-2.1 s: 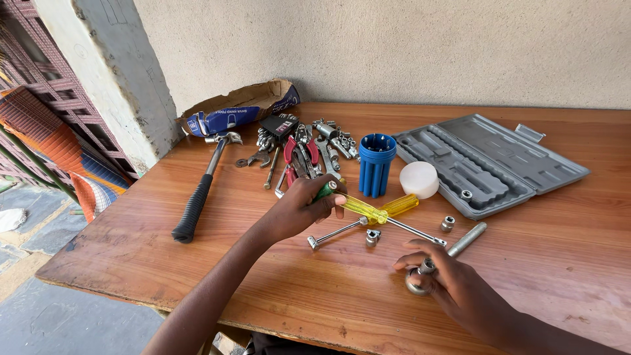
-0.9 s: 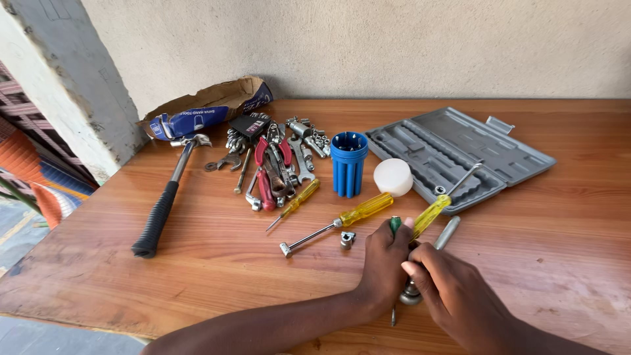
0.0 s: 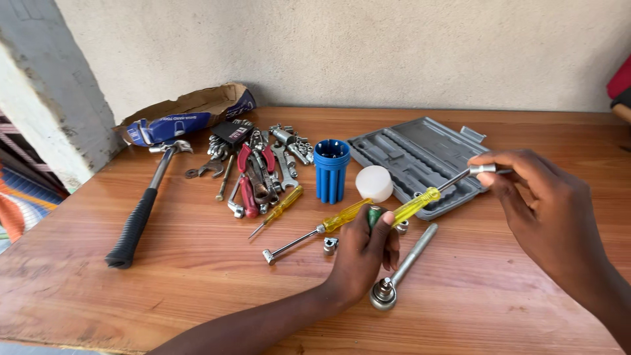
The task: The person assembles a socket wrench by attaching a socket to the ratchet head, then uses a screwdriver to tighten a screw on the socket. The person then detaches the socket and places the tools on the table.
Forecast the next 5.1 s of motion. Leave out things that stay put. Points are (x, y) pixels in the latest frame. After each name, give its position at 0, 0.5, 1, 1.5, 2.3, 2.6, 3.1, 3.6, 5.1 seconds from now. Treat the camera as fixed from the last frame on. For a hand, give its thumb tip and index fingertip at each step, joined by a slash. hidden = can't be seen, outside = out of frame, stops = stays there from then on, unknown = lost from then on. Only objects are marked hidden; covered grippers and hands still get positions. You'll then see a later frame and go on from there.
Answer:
yellow-handled socket driver: (431, 195) (428, 193) (428, 194) (428, 196) (423, 193) (424, 190) (452, 199) (401, 249) (483, 267)
green-handled screwdriver: (375, 221) (369, 221) (369, 224) (371, 223) (368, 222) (374, 224) (406, 244) (330, 222) (340, 258)
chrome socket: (483, 170) (504, 151) (504, 150) (502, 153) (487, 147) (482, 141) (505, 144) (396, 231) (382, 262)
left hand: (391, 214)/(391, 233) (386, 212)/(388, 229) (387, 214)/(388, 232) (393, 216)/(388, 232) (388, 214)/(387, 231) (394, 220)/(384, 225) (422, 255)/(408, 235) (342, 219)/(342, 203) (352, 259)/(358, 248)
right hand: (486, 180)/(481, 163) (503, 156)/(497, 147) (505, 153)/(493, 143) (503, 158)/(491, 150) (491, 158)/(488, 136) (451, 187)/(488, 125) (480, 164)/(509, 129) (405, 238)/(388, 222) (395, 277)/(390, 249)

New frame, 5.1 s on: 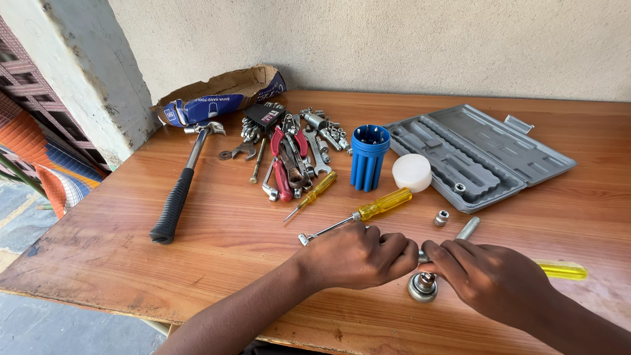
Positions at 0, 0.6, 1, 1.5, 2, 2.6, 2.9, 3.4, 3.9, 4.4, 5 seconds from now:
yellow-handled socket driver: (537, 268) (542, 285) (548, 291) hidden hidden (609, 285) (566, 283) (574, 283) (598, 279) (506, 243) (482, 225)
green-handled screwdriver: (380, 250) (378, 258) (380, 258) (381, 253) (386, 254) (383, 261) (387, 268) (390, 271) (389, 267) (374, 257) (358, 240)
chrome socket: (422, 256) (426, 264) (428, 265) (427, 263) (430, 264) (434, 265) (440, 276) (440, 279) (441, 271) (420, 253) (403, 233)
left hand: (393, 252)/(400, 241) (394, 250)/(403, 244) (399, 255)/(401, 248) (402, 260)/(406, 250) (418, 270)/(435, 244) (424, 278)/(427, 254) (430, 289)/(429, 261) (430, 292)/(426, 264) (431, 288)/(425, 265) (420, 268)/(407, 253) (405, 250)/(384, 234)
right hand: (436, 272)/(432, 243) (433, 282)/(436, 263) (429, 280)/(435, 267) (429, 268)/(445, 283) (433, 264)/(416, 225) (455, 278)/(417, 213) (447, 263)/(433, 215) (436, 260)/(429, 216) (452, 267)/(454, 233) (530, 257)/(498, 226) (503, 228)/(472, 209)

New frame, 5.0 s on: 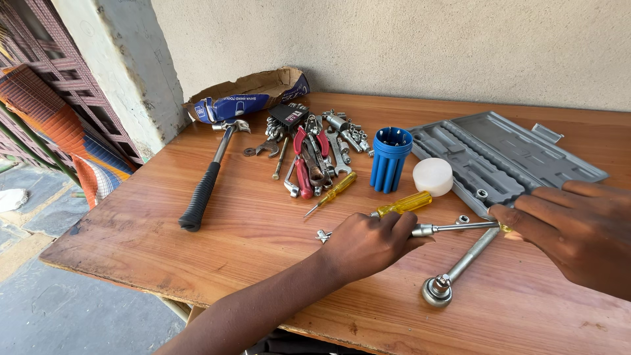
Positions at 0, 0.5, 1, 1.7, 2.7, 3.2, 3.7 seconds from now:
yellow-handled socket driver: (504, 226) (508, 226) (507, 231) (499, 228) (484, 212) (479, 216) (479, 222)
green-handled screwdriver: (377, 234) (378, 232) (373, 232) (372, 230) (364, 220) (359, 217) (359, 218)
chrome socket: (422, 230) (425, 229) (423, 231) (420, 228) (409, 215) stops
left hand: (423, 246)/(402, 229) (426, 249)/(400, 228) (423, 246)/(398, 224) (421, 245)/(396, 224) (405, 228)/(399, 207) (405, 227)/(389, 200) (406, 231)/(389, 199)
right hand: (525, 230)/(493, 209) (522, 241)/(494, 212) (519, 249)/(494, 218) (503, 243)/(491, 225) (487, 229)/(482, 205) (490, 234)/(474, 206) (476, 239)/(470, 212)

